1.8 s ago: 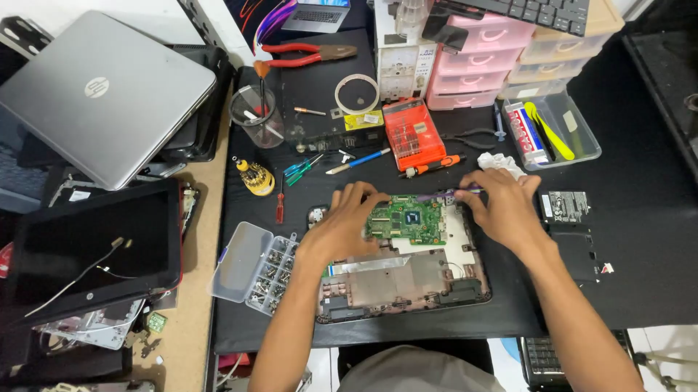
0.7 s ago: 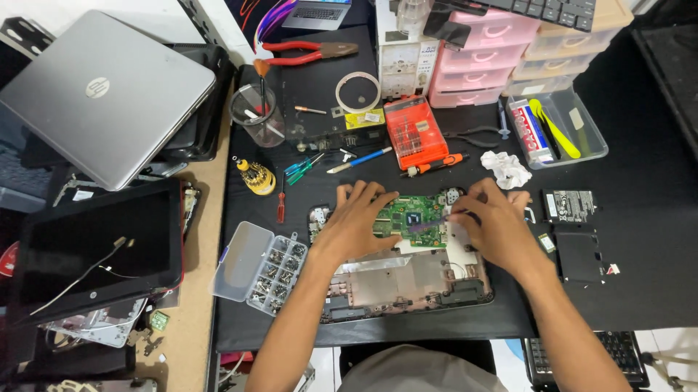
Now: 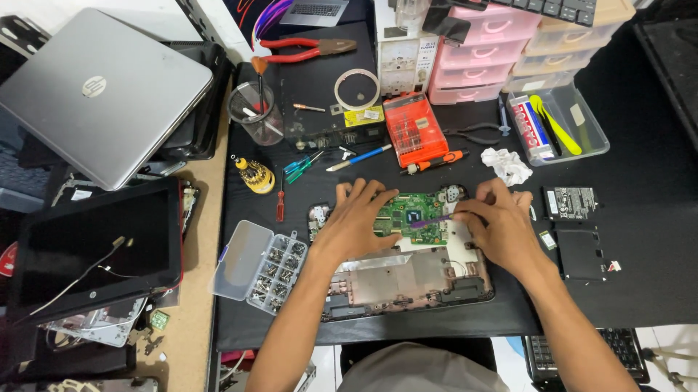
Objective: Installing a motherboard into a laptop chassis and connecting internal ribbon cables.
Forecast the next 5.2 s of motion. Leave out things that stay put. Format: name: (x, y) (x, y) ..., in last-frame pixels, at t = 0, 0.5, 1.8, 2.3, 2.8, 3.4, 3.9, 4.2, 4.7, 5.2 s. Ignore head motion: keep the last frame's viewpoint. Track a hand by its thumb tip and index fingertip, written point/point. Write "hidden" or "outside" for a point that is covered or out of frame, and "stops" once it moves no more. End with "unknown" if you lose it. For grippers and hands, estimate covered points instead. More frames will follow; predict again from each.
purple toothbrush: (444, 219) (451, 229) (430, 197) (426, 209) (423, 213) (425, 196) (416, 207) (432, 192) (442, 186) (439, 188)
right hand: (461, 219)/(460, 214) (463, 226)/(463, 224) (442, 197)/(443, 192) (435, 204)/(432, 207) (438, 208)/(432, 210) (444, 188)/(435, 190) (430, 200)/(424, 202) (446, 189)/(442, 185) (454, 184)/(449, 181) (450, 188)/(450, 184)

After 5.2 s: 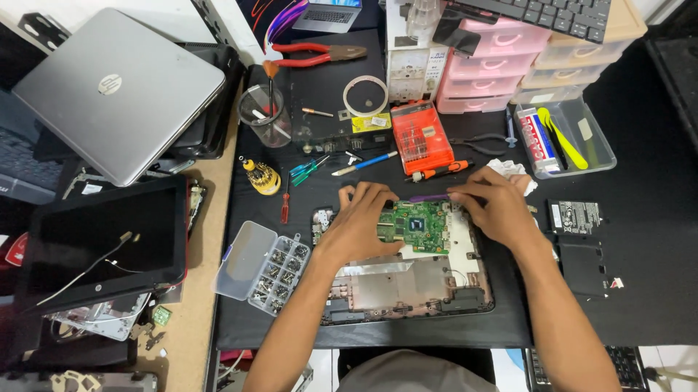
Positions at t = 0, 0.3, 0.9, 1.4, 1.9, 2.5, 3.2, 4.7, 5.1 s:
purple toothbrush: (443, 197) (421, 202) (456, 193) (448, 195) (449, 196) (448, 197) (443, 198) (460, 192) (440, 203)
left hand: (400, 248)/(395, 201) (401, 247)/(397, 204) (400, 246)/(405, 208) (401, 246)/(404, 212) (402, 245)/(402, 212) (401, 245)/(400, 213) (401, 245)/(400, 217) (402, 244)/(404, 211) (403, 246)/(405, 208)
right hand: (455, 198)/(454, 194) (431, 201)/(431, 200) (466, 192)/(465, 189) (457, 196)/(457, 192) (458, 197)/(459, 194) (456, 198)/(457, 194) (449, 199)/(451, 196) (469, 193)/(469, 190) (448, 205)/(450, 199)

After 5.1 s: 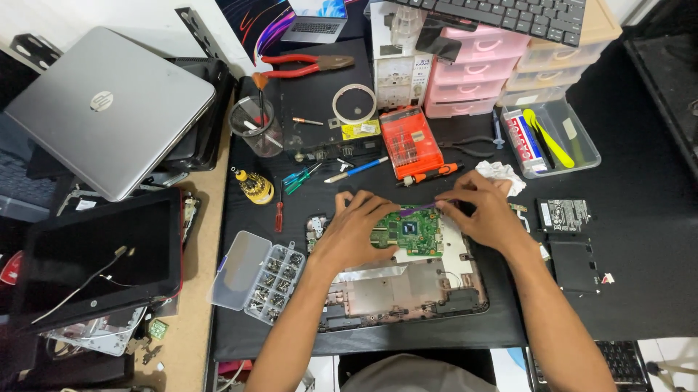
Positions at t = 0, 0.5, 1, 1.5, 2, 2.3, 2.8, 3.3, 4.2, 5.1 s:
purple toothbrush: (431, 206) (423, 209) (425, 210) (429, 208) (430, 209) (441, 203) (431, 209) (433, 208) (436, 206) (448, 204)
right hand: (440, 207)/(441, 202) (432, 209)/(434, 206) (435, 211)/(437, 207) (440, 210)/(439, 205) (439, 211)/(439, 207) (449, 205)/(451, 201) (438, 210)/(439, 205) (440, 211)/(440, 207) (443, 209)/(446, 205) (455, 209)/(457, 202)

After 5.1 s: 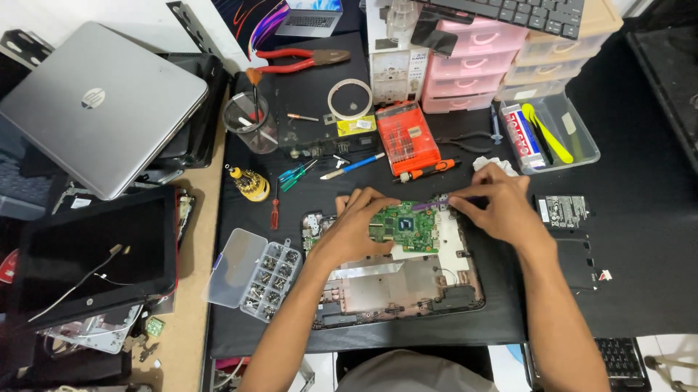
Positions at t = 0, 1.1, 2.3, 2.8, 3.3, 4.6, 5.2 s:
purple toothbrush: (444, 200) (446, 224) (440, 229) (447, 224) (442, 223) (442, 200) (450, 205)
right hand: (451, 206)/(453, 199) (459, 222)/(456, 218) (453, 226)/(454, 227) (464, 221)/(463, 223) (456, 225)/(455, 222) (462, 202)/(454, 200) (470, 206)/(467, 206)

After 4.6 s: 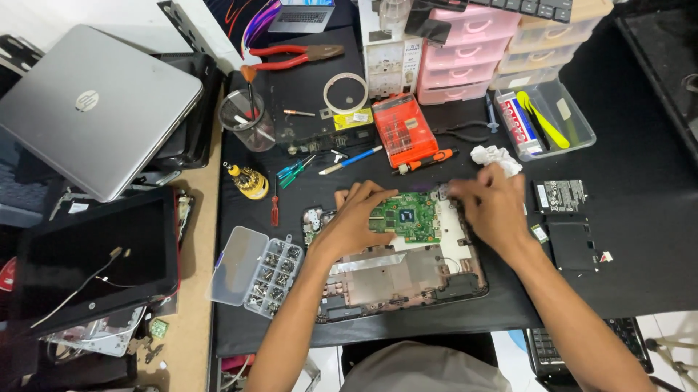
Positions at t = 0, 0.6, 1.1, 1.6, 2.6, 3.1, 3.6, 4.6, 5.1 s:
green motherboard: (401, 217) (400, 219) (400, 217) (400, 214) (351, 209) (445, 199) (403, 210) (358, 173) (365, 176)
purple toothbrush: (441, 189) (449, 195) (460, 208) (458, 217) (463, 227) (559, 202) (481, 196) (437, 194) (440, 198)
left hand: (391, 238)/(396, 197) (391, 239)/(397, 197) (390, 240)/(397, 184) (388, 232)/(396, 179) (360, 252)/(366, 171) (405, 255)/(378, 168) (391, 232)/(389, 174) (378, 199)/(329, 155) (381, 200)/(336, 155)
right hand: (460, 191)/(453, 189) (469, 195)/(466, 195) (474, 204)/(473, 205) (477, 212)/(472, 211) (393, 228)/(394, 236) (497, 208)/(499, 211) (435, 209)/(436, 216) (441, 201)/(438, 193) (453, 200)/(451, 193)

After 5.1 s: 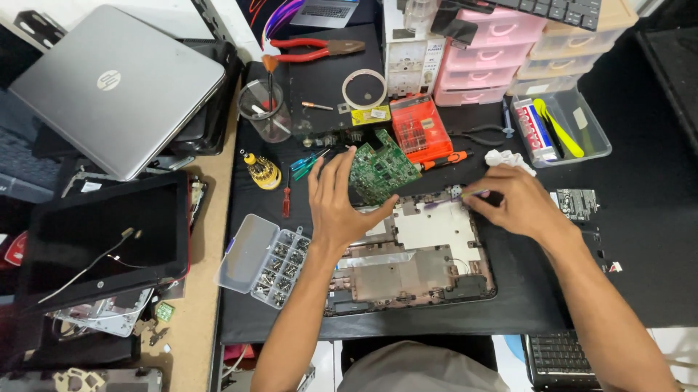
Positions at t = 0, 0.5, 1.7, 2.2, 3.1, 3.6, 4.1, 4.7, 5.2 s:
purple toothbrush: (453, 197) (475, 186) (458, 192) (456, 180) (433, 189) (432, 187) (432, 183) (444, 167) (454, 175)
left hand: (396, 194)/(355, 147) (398, 196)/(362, 148) (395, 193)/(355, 149) (399, 196)/(359, 150) (400, 198)/(363, 152) (401, 199)/(364, 151) (401, 200)/(365, 152) stops
right hand: (466, 199)/(464, 192) (479, 187)/(484, 183) (461, 197)/(464, 187) (457, 179)/(464, 174) (431, 188)/(439, 183) (431, 187)/(439, 182) (428, 186)/(435, 180) (440, 177)/(447, 172) (454, 177)/(459, 171)

